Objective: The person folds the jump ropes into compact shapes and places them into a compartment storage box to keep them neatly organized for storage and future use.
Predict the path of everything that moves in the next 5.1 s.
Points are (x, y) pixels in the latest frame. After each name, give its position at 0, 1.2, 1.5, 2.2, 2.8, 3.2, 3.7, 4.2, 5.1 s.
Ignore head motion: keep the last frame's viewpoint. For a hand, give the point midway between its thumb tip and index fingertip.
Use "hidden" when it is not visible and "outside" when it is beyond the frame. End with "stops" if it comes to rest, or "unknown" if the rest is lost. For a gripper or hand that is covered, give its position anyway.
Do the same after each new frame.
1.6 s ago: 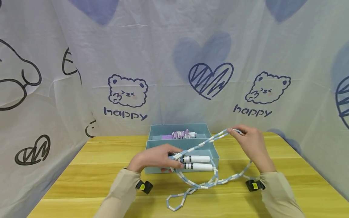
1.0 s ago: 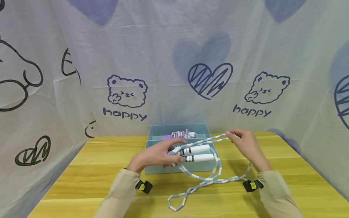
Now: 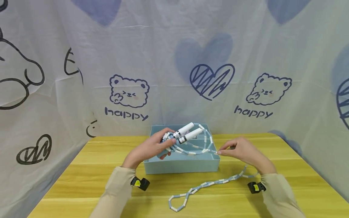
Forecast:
blue and white beaded jump rope: (177, 138) (180, 135) (183, 139) (190, 155) (192, 160) (194, 161) (192, 161) stops
left hand: (176, 137) (176, 135) (181, 140) (188, 145) (189, 154) (191, 156) (192, 161) (192, 161) (185, 158)
right hand: (215, 151) (190, 179) (188, 170) (194, 143) (193, 138) (198, 132) (199, 132) (192, 135) (205, 138)

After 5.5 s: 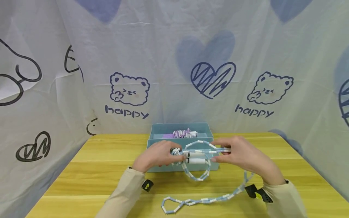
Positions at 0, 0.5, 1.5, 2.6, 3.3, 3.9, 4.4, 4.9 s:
blue and white beaded jump rope: (190, 157) (191, 160) (193, 163) (195, 161) (198, 161) (195, 154) (191, 149) (187, 140)
left hand: (183, 155) (186, 154) (187, 162) (187, 160) (194, 155) (192, 151) (186, 147) (186, 139)
right hand: (207, 150) (207, 150) (208, 145) (224, 135) (224, 132) (220, 140) (213, 149) (208, 163)

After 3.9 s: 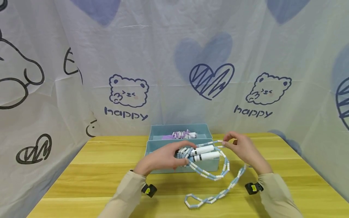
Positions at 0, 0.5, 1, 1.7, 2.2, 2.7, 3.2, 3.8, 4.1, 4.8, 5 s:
blue and white beaded jump rope: (195, 155) (190, 150) (186, 141) (187, 144) (187, 149) (187, 155) (188, 159) (189, 159) (192, 157) (191, 155) (188, 153)
left hand: (191, 152) (185, 148) (186, 140) (187, 143) (188, 148) (188, 154) (188, 155) (192, 155) (191, 156) (187, 154) (185, 152)
right hand: (219, 141) (213, 150) (207, 164) (198, 171) (193, 155) (193, 149) (189, 149) (190, 146) (196, 142) (209, 142) (211, 142)

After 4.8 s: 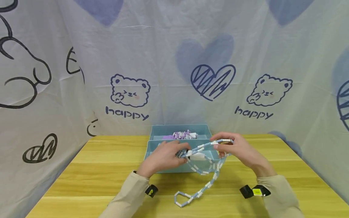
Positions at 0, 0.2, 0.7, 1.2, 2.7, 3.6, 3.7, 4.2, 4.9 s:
blue and white beaded jump rope: (191, 155) (188, 153) (181, 151) (183, 157) (179, 140) (183, 145) (186, 150) (189, 157) (192, 158)
left hand: (187, 154) (185, 153) (177, 150) (183, 157) (179, 140) (184, 144) (187, 147) (190, 153) (196, 153)
right hand: (209, 143) (211, 142) (215, 147) (221, 136) (212, 159) (195, 152) (196, 146) (195, 142) (196, 142)

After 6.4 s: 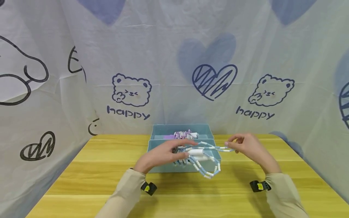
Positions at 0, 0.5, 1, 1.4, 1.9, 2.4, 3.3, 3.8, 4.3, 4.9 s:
blue and white beaded jump rope: (190, 154) (189, 151) (183, 143) (184, 143) (192, 156) (195, 158) (199, 163) (196, 152) (190, 141) (192, 145)
left hand: (192, 148) (188, 144) (184, 138) (185, 141) (193, 155) (193, 156) (198, 161) (197, 147) (190, 136) (192, 141)
right hand: (222, 143) (225, 144) (216, 156) (203, 167) (197, 153) (199, 146) (211, 144) (217, 139) (213, 136) (211, 133)

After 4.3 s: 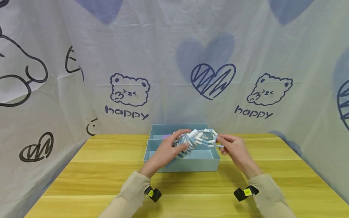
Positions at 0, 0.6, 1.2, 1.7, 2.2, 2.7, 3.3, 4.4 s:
blue and white beaded jump rope: (189, 141) (190, 144) (189, 144) (184, 146) (179, 138) (184, 138) (179, 134) (170, 134)
left hand: (188, 136) (191, 141) (189, 139) (183, 137) (174, 130) (180, 133) (186, 135) (169, 136)
right hand: (212, 136) (210, 133) (201, 141) (203, 141) (185, 152) (181, 154) (181, 153) (199, 136)

